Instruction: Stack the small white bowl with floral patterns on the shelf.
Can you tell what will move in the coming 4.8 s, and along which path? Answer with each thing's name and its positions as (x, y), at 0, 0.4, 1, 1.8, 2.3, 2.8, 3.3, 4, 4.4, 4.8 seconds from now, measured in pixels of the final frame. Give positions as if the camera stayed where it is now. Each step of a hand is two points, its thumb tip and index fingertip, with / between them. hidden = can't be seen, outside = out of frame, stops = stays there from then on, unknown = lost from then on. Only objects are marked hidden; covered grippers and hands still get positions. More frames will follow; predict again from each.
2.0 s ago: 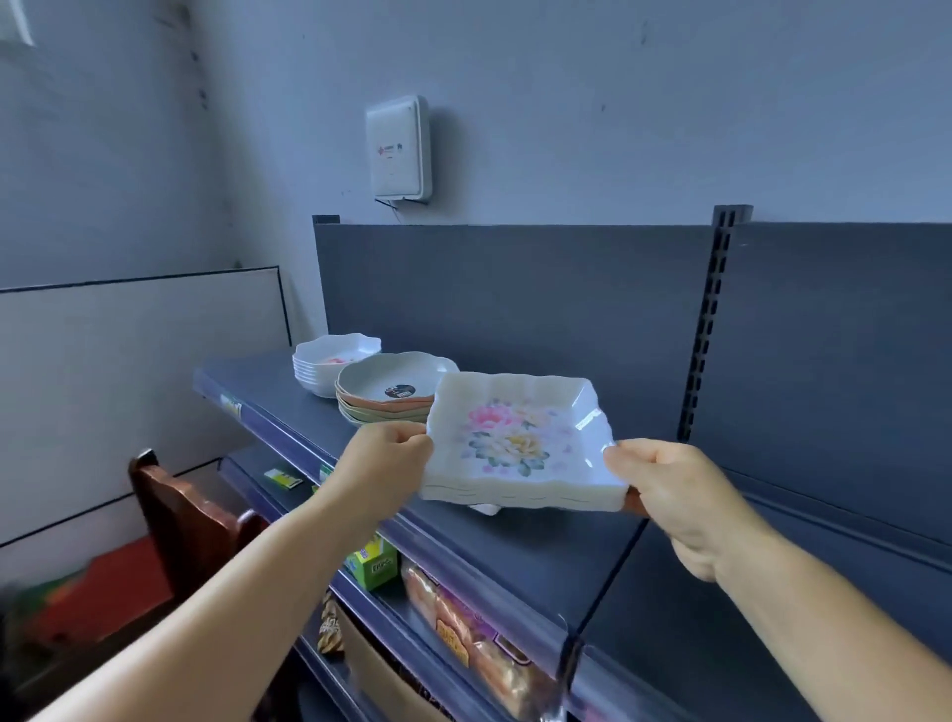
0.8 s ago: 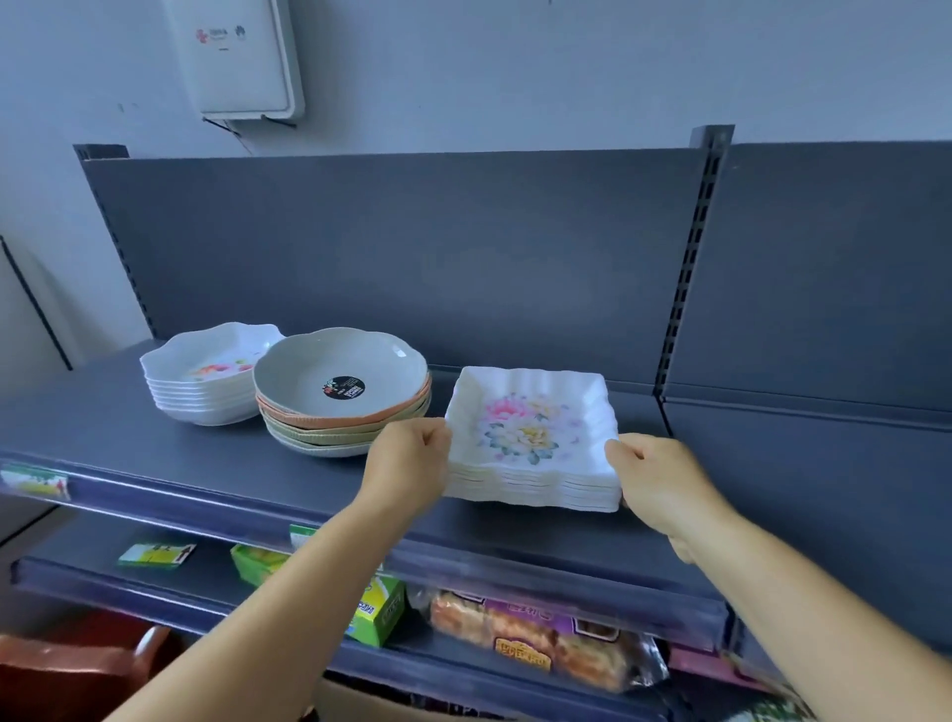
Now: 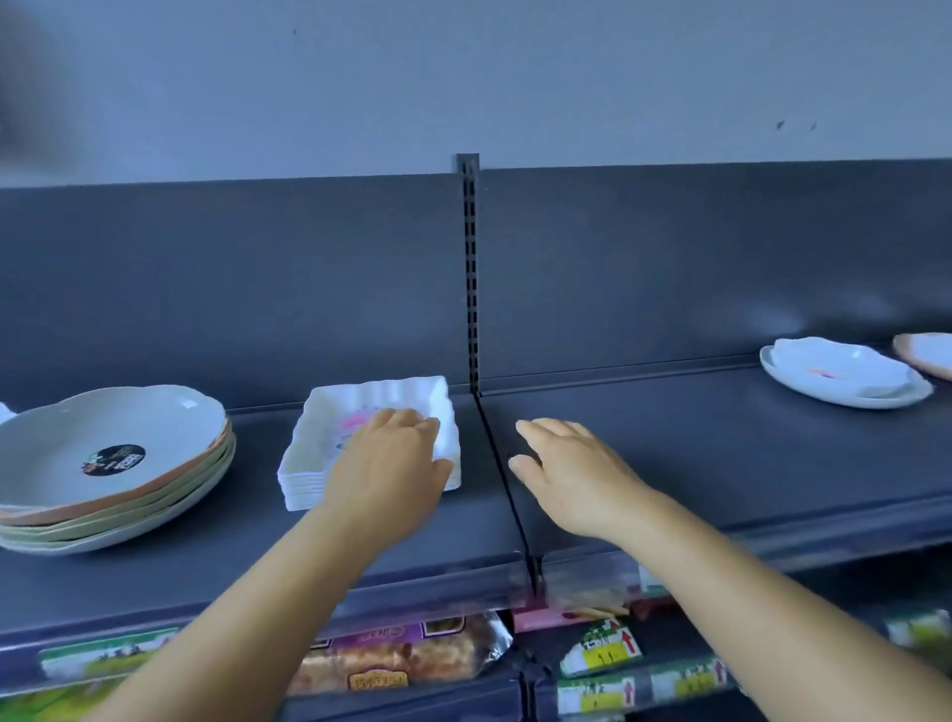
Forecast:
small white floral bowl: (837, 365) (837, 365) (837, 365) (841, 364) (887, 333) outside outside outside outside outside
small white floral bowl: (934, 350) (934, 350) (934, 350) (934, 350) (934, 350) (934, 350) outside outside outside outside
left hand: (444, 442)/(437, 414) (673, 451)/(646, 429) (851, 405)/(815, 393) (802, 355)/(786, 361) (845, 334)/(833, 338) (936, 339)/(936, 337) (935, 350)/(929, 351) outside outside outside
right hand: (516, 449)/(519, 426) (739, 450)/(720, 412) outside/(948, 406) (897, 363)/(919, 368) outside outside outside outside outside outside

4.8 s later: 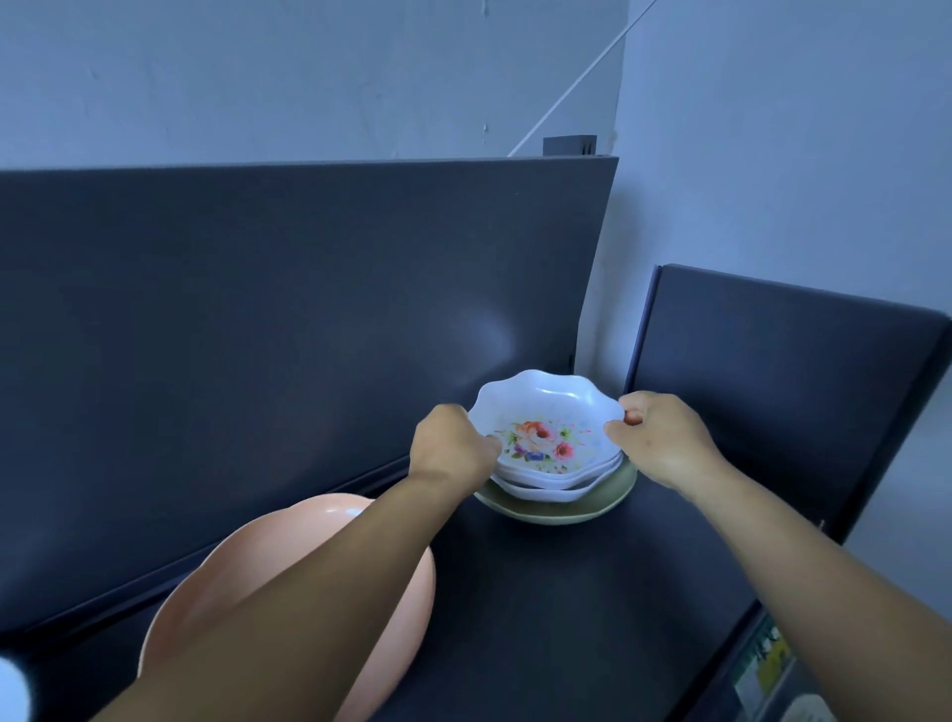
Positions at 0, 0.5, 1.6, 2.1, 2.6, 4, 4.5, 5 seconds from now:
small white floral bowl: (544, 424) (547, 431) (547, 437) (548, 446) (525, 417) hidden hidden hidden
small white floral bowl: (547, 479) (550, 484) (549, 492) (549, 499) (532, 488) hidden hidden hidden
left hand: (486, 439)/(475, 445) (487, 436)/(474, 448) (469, 441)/(458, 434) (478, 452)/(463, 458) (459, 438)/(470, 431) unknown
right hand: (622, 429)/(632, 435) (624, 424)/(623, 436) (622, 445)/(651, 440) (623, 439)/(642, 455) (607, 424)/(584, 412) unknown

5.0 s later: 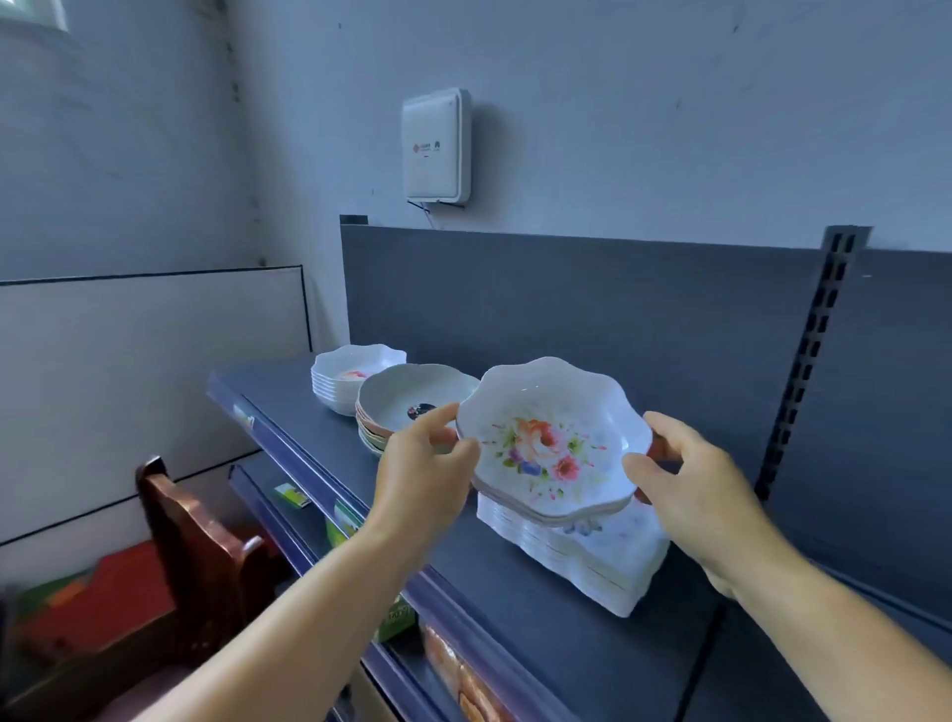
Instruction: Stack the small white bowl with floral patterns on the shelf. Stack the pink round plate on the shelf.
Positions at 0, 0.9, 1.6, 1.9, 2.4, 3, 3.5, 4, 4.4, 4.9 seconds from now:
small white floral bowl: (552, 438) (306, 315) (323, 333) (319, 337) (315, 335) (313, 335) hidden hidden hidden hidden
small white floral bowl: (553, 520) (325, 361) (339, 374) hidden hidden hidden hidden hidden hidden hidden
small white floral bowl: (555, 525) (329, 369) (343, 382) hidden hidden hidden hidden hidden hidden hidden
left hand: (474, 449)/(503, 405) (284, 331)/(302, 334) (310, 347)/(304, 339) (314, 339)/(306, 336) (329, 343)/(317, 349) (404, 392)/(426, 365) (662, 613)/(691, 530) outside unknown
right hand: (630, 455)/(625, 433) (360, 336)/(368, 341) (350, 356)/(369, 367) (333, 361)/(344, 380) (338, 363)/(340, 378) (422, 414)/(449, 400) (696, 667)/(766, 591) unknown

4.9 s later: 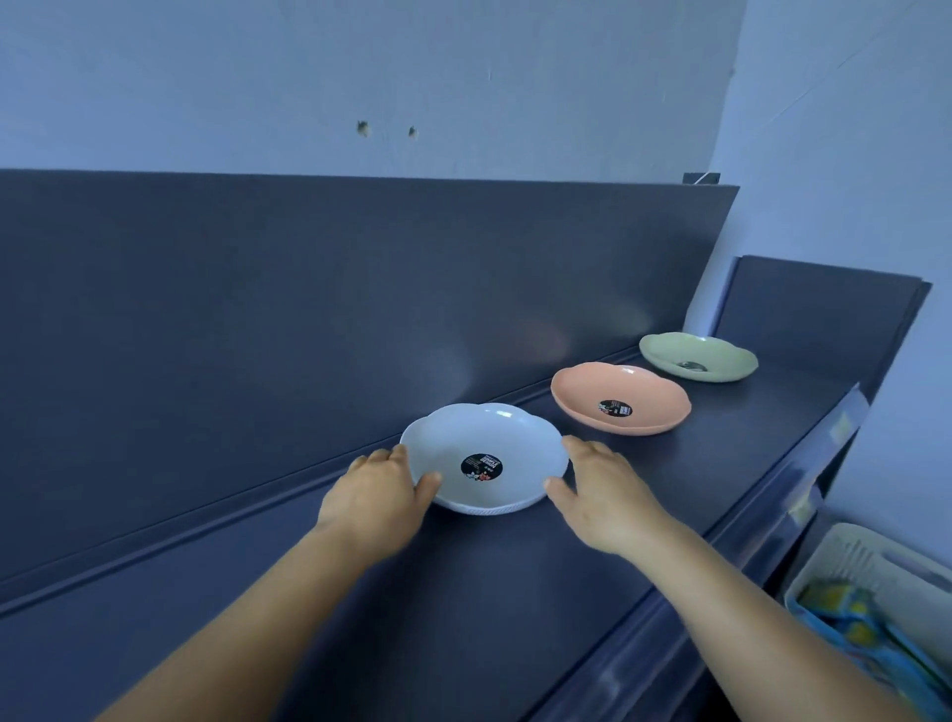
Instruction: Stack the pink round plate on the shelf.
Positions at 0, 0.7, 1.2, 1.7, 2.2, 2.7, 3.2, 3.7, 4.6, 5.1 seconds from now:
pale blue round plate: (483, 459) (549, 401) (624, 369) (621, 395) (646, 369) (701, 332) (701, 345) (702, 352) (608, 417) (418, 676)
pink round plate: (620, 399) (620, 399) (620, 399) (629, 441) (651, 418) (706, 375) (709, 381) (712, 385) (640, 473) outside
green round plate: (698, 357) (698, 357) (698, 357) (698, 357) (698, 357) (698, 357) (698, 357) (702, 399) (622, 485) outside
left hand: (432, 468)/(404, 470) (479, 419)/(494, 419) (566, 381)/(566, 380) (565, 398)/(559, 394) (593, 374)/(590, 374) (653, 337)/(647, 335) (660, 348)/(658, 347) (666, 354)/(664, 356) (559, 444)/(566, 419) outside
right hand: (549, 474)/(563, 447) (613, 387)/(600, 380) (685, 369)/(676, 370) (683, 397)/(696, 395) (717, 369)/(706, 375) (768, 333)/(755, 337) (760, 350)/(748, 353) (754, 349)/(751, 361) (658, 392)/(635, 401) (517, 535)/(486, 559)

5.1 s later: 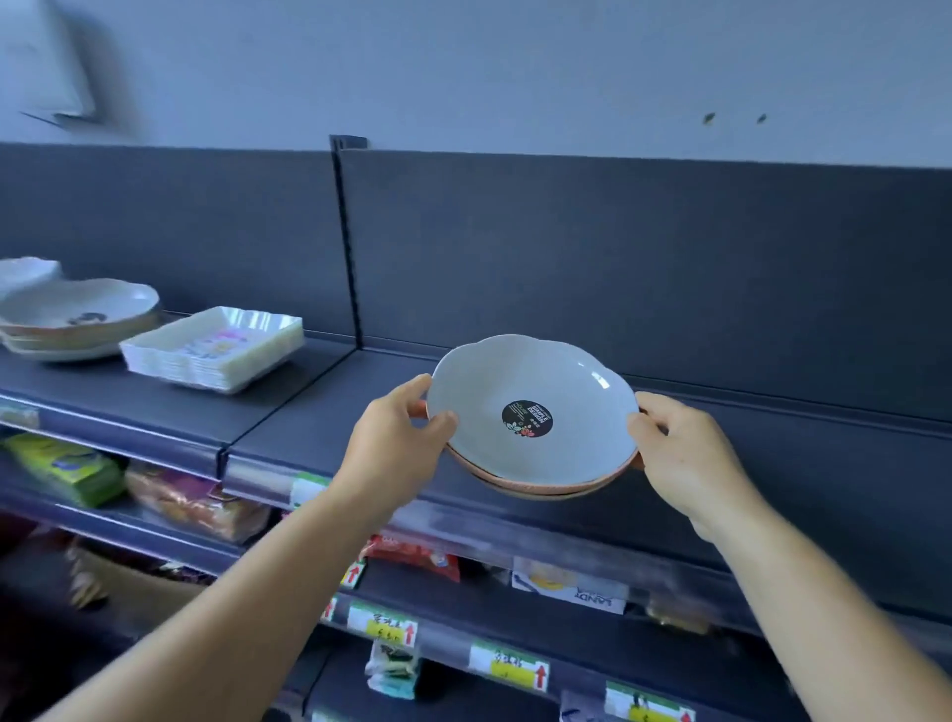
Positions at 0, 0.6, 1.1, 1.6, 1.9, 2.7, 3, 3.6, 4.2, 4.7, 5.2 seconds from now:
small white floral bowl: (21, 272) (21, 272) (21, 272) (21, 272) (21, 272) (21, 272) (21, 272) (21, 272) (20, 280) outside outside
pale blue round plate: (531, 411) (291, 365) (158, 300) (53, 275) (56, 288) (71, 297) stops
pink round plate: (534, 487) (281, 421) (155, 340) (36, 313) (25, 317) (46, 322) (48, 324) outside stops
green round plate: (535, 496) (279, 430) (158, 348) (34, 320) (18, 322) (41, 326) (45, 329) outside stops
left hand: (449, 413)/(472, 397) (181, 364)/(194, 332) (36, 301)/(48, 270) outside outside outside outside outside outside outside outside
right hand: (637, 417)/(612, 422) (377, 349)/(359, 358) (228, 286)/(226, 298) (118, 277)/(126, 288) (123, 291)/(113, 298) (124, 294)/(120, 301) (92, 284)/(130, 290) outside outside/(24, 312) outside outside

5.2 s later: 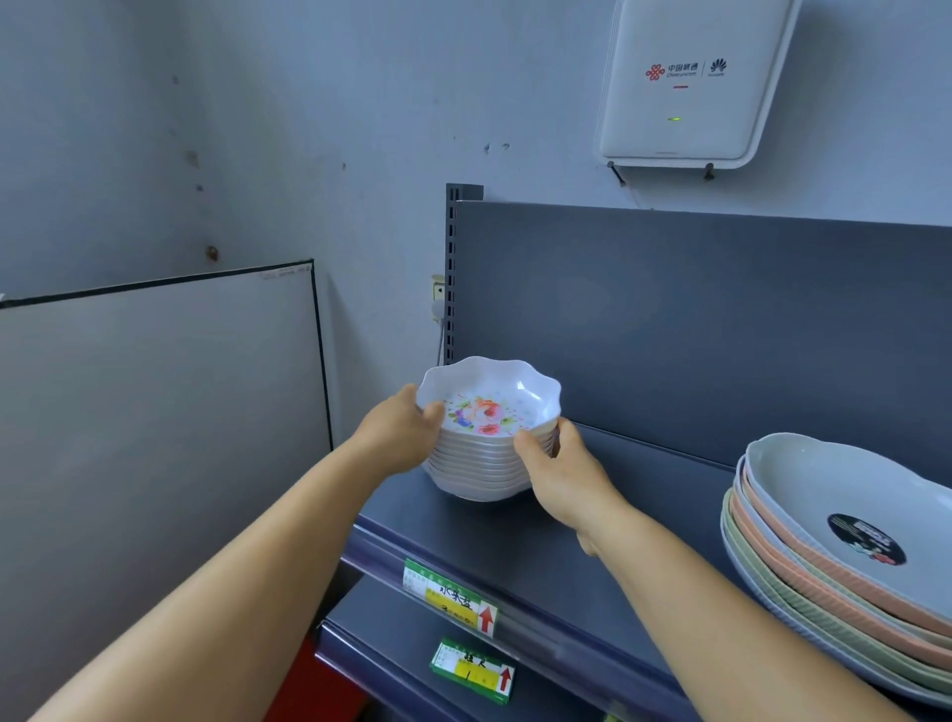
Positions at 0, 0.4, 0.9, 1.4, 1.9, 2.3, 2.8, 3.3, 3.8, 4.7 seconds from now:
stack of square white floral plates: outside outside outside outside outside outside outside outside outside (919, 581)
pale blue round plate: (860, 524) (860, 524) (860, 524) (893, 526) (774, 484) (704, 460) (714, 461) stops
pink round plate: (840, 590) (840, 590) (840, 590) (919, 613) (790, 563) (712, 531) (791, 546) stops
green round plate: (836, 606) (836, 606) (836, 606) (917, 626) (789, 575) (711, 540) (790, 558) stops
stack of pastel round plates: (826, 637) (826, 637) (826, 637) (866, 642) (763, 593) (693, 562) (762, 579) stops
left hand: (434, 399)/(426, 412) (539, 447)/(507, 405) (821, 564)/(739, 514) (857, 553)/(792, 551) (700, 498)/(683, 485) (642, 471)/(612, 449) (749, 494)/(698, 490) outside outside outside/(937, 617)
right hand: (515, 426)/(531, 415) (576, 477)/(602, 432) outside/(951, 549) outside (897, 531)/(894, 494) (798, 500)/(805, 480) (854, 541)/(848, 500) outside outside outside

